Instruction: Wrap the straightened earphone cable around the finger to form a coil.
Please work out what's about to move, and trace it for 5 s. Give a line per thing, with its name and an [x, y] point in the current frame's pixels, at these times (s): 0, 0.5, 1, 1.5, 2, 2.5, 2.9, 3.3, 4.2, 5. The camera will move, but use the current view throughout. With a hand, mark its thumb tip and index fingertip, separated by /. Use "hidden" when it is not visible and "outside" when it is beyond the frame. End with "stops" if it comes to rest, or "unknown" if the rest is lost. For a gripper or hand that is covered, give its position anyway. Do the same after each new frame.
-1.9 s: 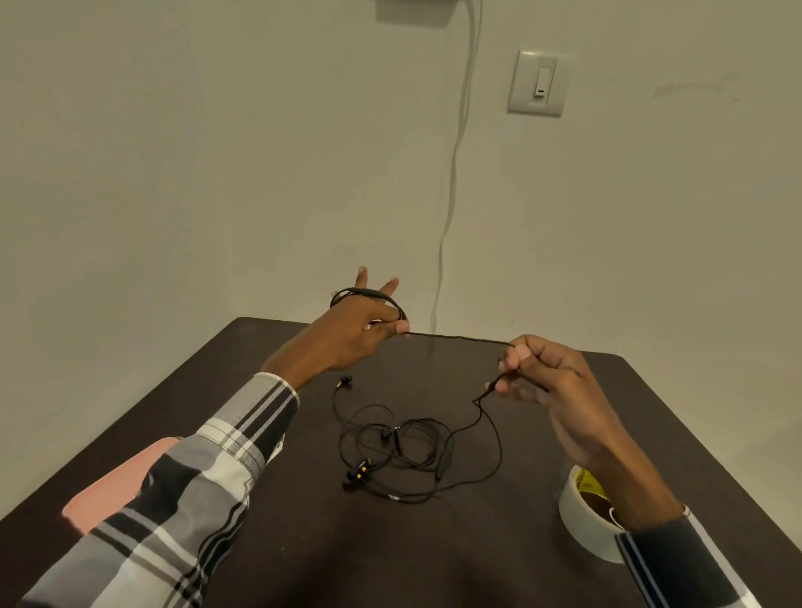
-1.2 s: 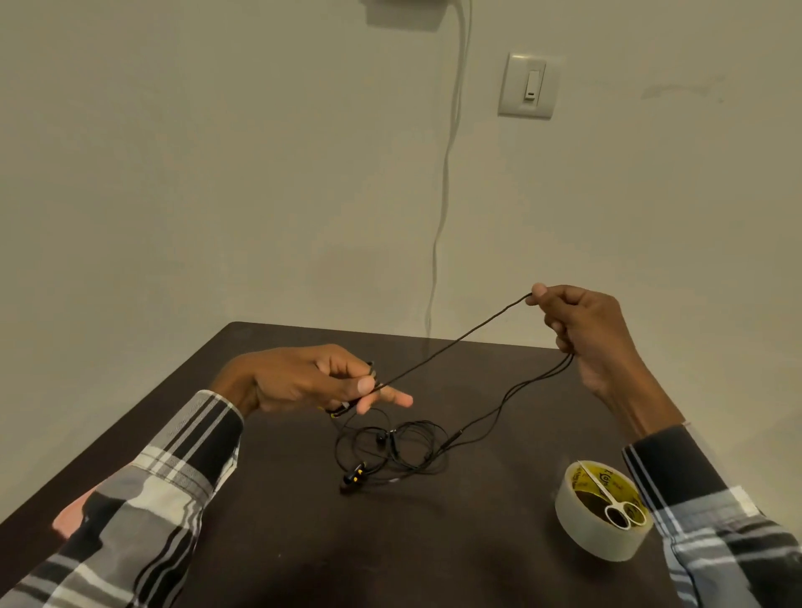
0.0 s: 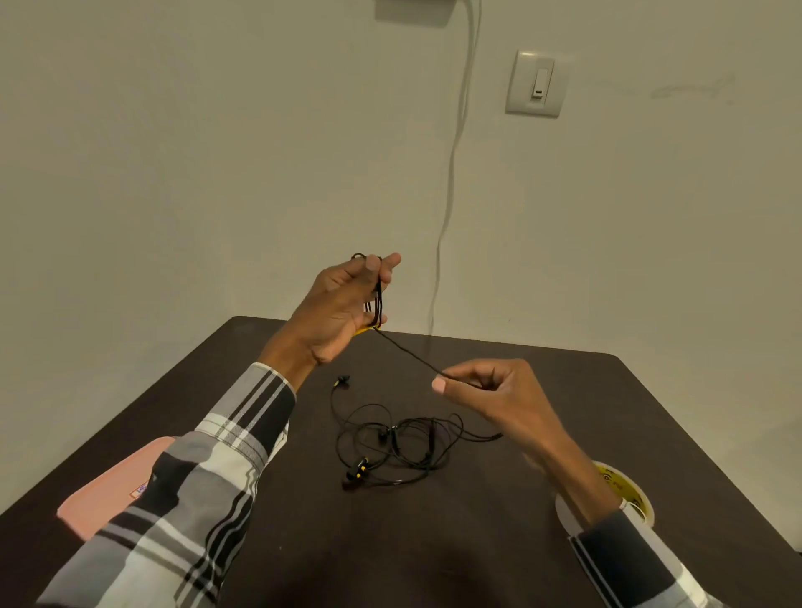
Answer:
black earphones with yellow tie: [377, 301] [384, 304] [390, 300] [438, 343] [418, 327] [392, 279] [380, 259] [386, 304] [428, 369] [429, 362]
left hand: [392, 264]/[393, 284] [401, 281]/[410, 307] [414, 321]/[419, 341] [442, 356]/[440, 387] [424, 280]/[431, 315] [394, 234]/[408, 255] [407, 266]/[422, 285] [427, 335]/[430, 350] [437, 321]/[451, 352] [436, 329]/[454, 355]
right hand: [436, 380]/[435, 380] [485, 346]/[481, 385] [472, 358]/[473, 363] [478, 276]/[497, 297] [455, 294]/[456, 315] [432, 356]/[415, 371] [448, 383]/[436, 385] [473, 354]/[485, 365] [444, 364]/[431, 364] [438, 383]/[423, 371]

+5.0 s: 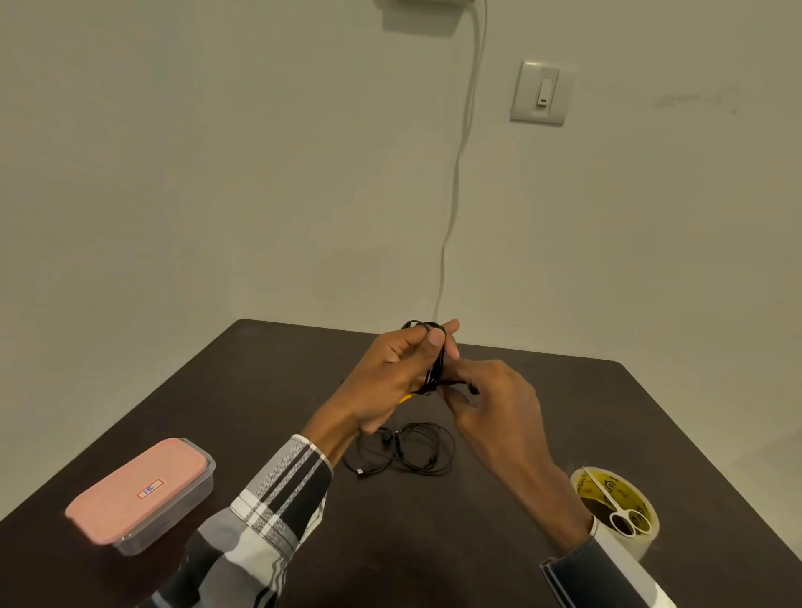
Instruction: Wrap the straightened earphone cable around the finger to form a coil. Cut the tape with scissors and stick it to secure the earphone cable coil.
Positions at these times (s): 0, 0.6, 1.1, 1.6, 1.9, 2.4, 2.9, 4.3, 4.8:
black earphones with yellow tie: [435, 366] [430, 371] [447, 363] [456, 368] [457, 369] [467, 369] [446, 378] [485, 434] [471, 431]
small metal scissors: [618, 508] [618, 508] [618, 508] [618, 508] [618, 508] [618, 508] [618, 508] [617, 497] [551, 481]
left hand: [442, 333]/[460, 359] [428, 327]/[445, 349] [450, 331]/[465, 351] [462, 337]/[477, 357] [463, 335]/[480, 356] [477, 339]/[491, 359] [458, 337]/[471, 356] [501, 386]/[502, 416] [475, 379]/[474, 408]
right hand: [443, 387]/[429, 374] [438, 387]/[442, 381] [434, 383]/[440, 367] [450, 396]/[454, 364] [445, 398]/[455, 365] [453, 388]/[444, 370] [472, 427]/[446, 390] [615, 507]/[614, 491] [536, 502]/[553, 500]

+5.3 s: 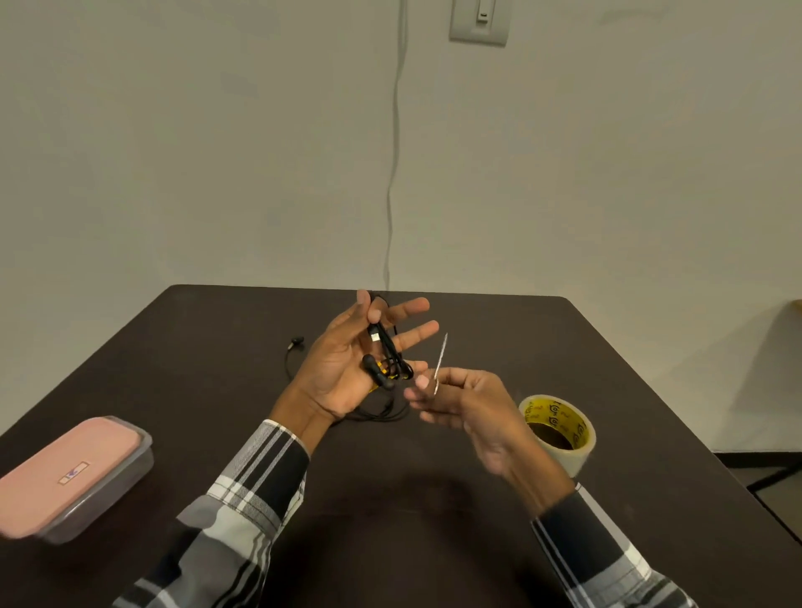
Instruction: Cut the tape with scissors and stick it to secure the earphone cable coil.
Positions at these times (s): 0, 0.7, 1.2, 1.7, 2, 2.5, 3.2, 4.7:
black earphones with yellow tie: [387, 347] [434, 366] [440, 368] [422, 366] [394, 367] [394, 364] [380, 383] [379, 367]
small metal scissors: [437, 371] [561, 418] [553, 424] stops
left hand: [380, 292]/[385, 325] [432, 315]/[430, 345] [439, 319]/[435, 349] [413, 306]/[416, 339] [381, 311]/[389, 344] [356, 344]/[375, 362] [347, 372]/[344, 377] [349, 326]/[365, 340]
right hand: [417, 379]/[415, 383] [546, 424]/[570, 424] [554, 427]/[556, 425] [441, 360]/[406, 362] [418, 364]/[398, 357] [421, 361]/[418, 346] [410, 363]/[408, 360] [410, 357]/[405, 348]

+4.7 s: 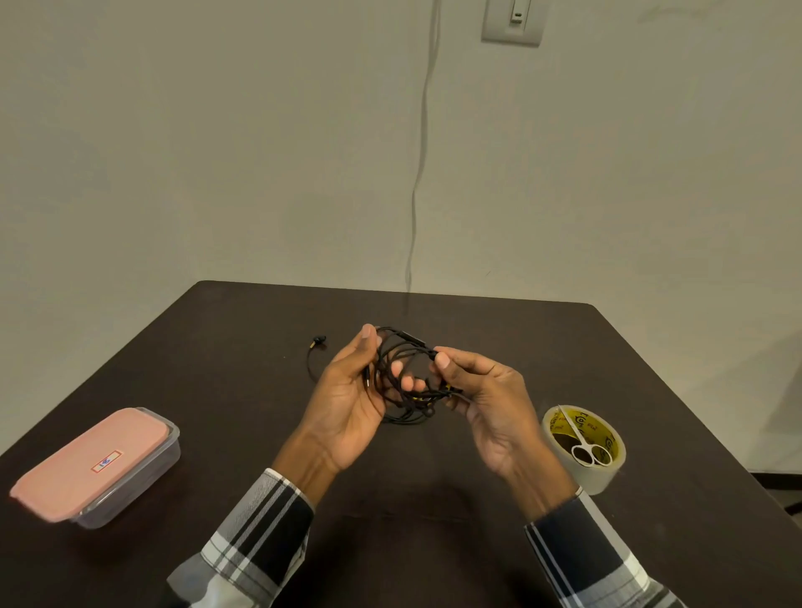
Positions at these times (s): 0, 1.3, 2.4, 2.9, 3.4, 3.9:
black earphones with yellow tie: [406, 370] [424, 363] [413, 334] [415, 339] [420, 347] [422, 354]
left hand: [377, 327]/[393, 342] [418, 346]/[403, 322] [381, 281]/[392, 316] [396, 292]/[411, 320] [385, 282]/[427, 335] [407, 311]/[445, 341]
right hand: [437, 361]/[431, 351] [450, 343]/[449, 329] [434, 333]/[428, 316] [436, 334]/[429, 323] [439, 333]/[430, 320] [450, 327]/[443, 314]

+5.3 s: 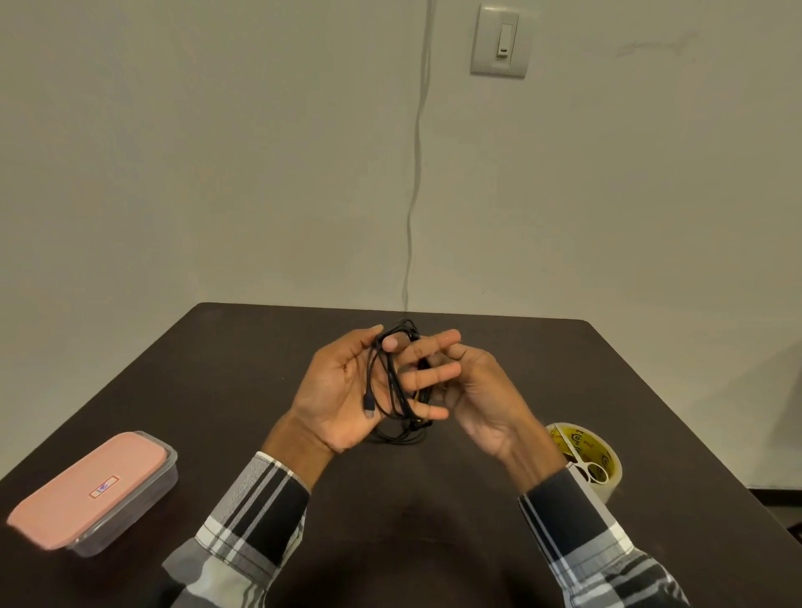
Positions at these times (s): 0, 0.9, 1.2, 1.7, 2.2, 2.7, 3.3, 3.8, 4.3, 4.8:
black earphones with yellow tie: [395, 379] [438, 405] [422, 413] [420, 411] [425, 411] [445, 409] [438, 396] [424, 382] [403, 358] [413, 359]
small metal scissors: [580, 461] [580, 461] [580, 461] [580, 461] [580, 461] [579, 459] [570, 429] [555, 417] [533, 383] [524, 392]
roll of clear tape: [584, 464] [584, 464] [584, 464] [584, 464] [584, 464] [584, 464] [589, 474] [559, 458] [460, 401] [471, 414]
left hand: [392, 330]/[400, 354] [442, 378]/[457, 394] [436, 388]/[439, 410] [443, 384]/[427, 415] [444, 362]/[439, 402] [444, 351]/[452, 393] [458, 383]/[465, 371] [453, 400]/[435, 322] [459, 367]/[456, 343] [467, 371]/[464, 375]
right hand: [426, 359]/[401, 350] [471, 382]/[460, 336] [436, 403]/[416, 367] [449, 386]/[434, 372] [476, 393]/[457, 363] [577, 466]/[586, 452] [564, 448]/[570, 437] [552, 444]/[553, 451] [528, 404]/[517, 396] [519, 416]/[507, 403]

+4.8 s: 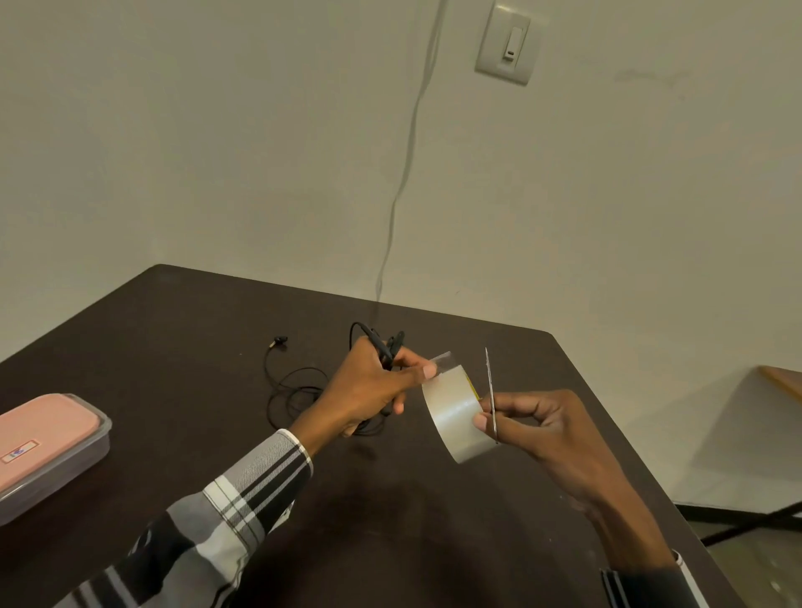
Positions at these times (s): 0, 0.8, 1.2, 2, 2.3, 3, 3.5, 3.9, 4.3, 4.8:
black earphones with yellow tie: [382, 350] [386, 346] [394, 345] [417, 335] [406, 328] [394, 326] [406, 335] [408, 327] [414, 322] [417, 323]
small metal scissors: [491, 395] [489, 408] [480, 421] [477, 426] [462, 420] [473, 412] [474, 419] [476, 424] [498, 425] [496, 421]
roll of clear tape: [457, 412] [464, 444] [465, 463] [440, 446] [436, 445] [443, 464] [446, 475] [449, 477] [443, 466] [445, 467]
left hand: [435, 368]/[431, 372] [420, 369]/[417, 380] [426, 368]/[420, 381] [451, 377]/[440, 378] [440, 372]/[429, 373] [425, 366]/[415, 369] [432, 375]/[420, 379] [439, 368]/[426, 369] [444, 365]/[433, 365] [446, 367]/[437, 369]
right hand: [481, 418]/[471, 404] [476, 427]/[469, 430] [464, 439]/[462, 445] [447, 450]/[457, 434] [431, 444]/[441, 434] [446, 430]/[454, 419] [450, 441]/[458, 426] [450, 440]/[458, 429] [474, 449]/[495, 433] [480, 444]/[500, 427]

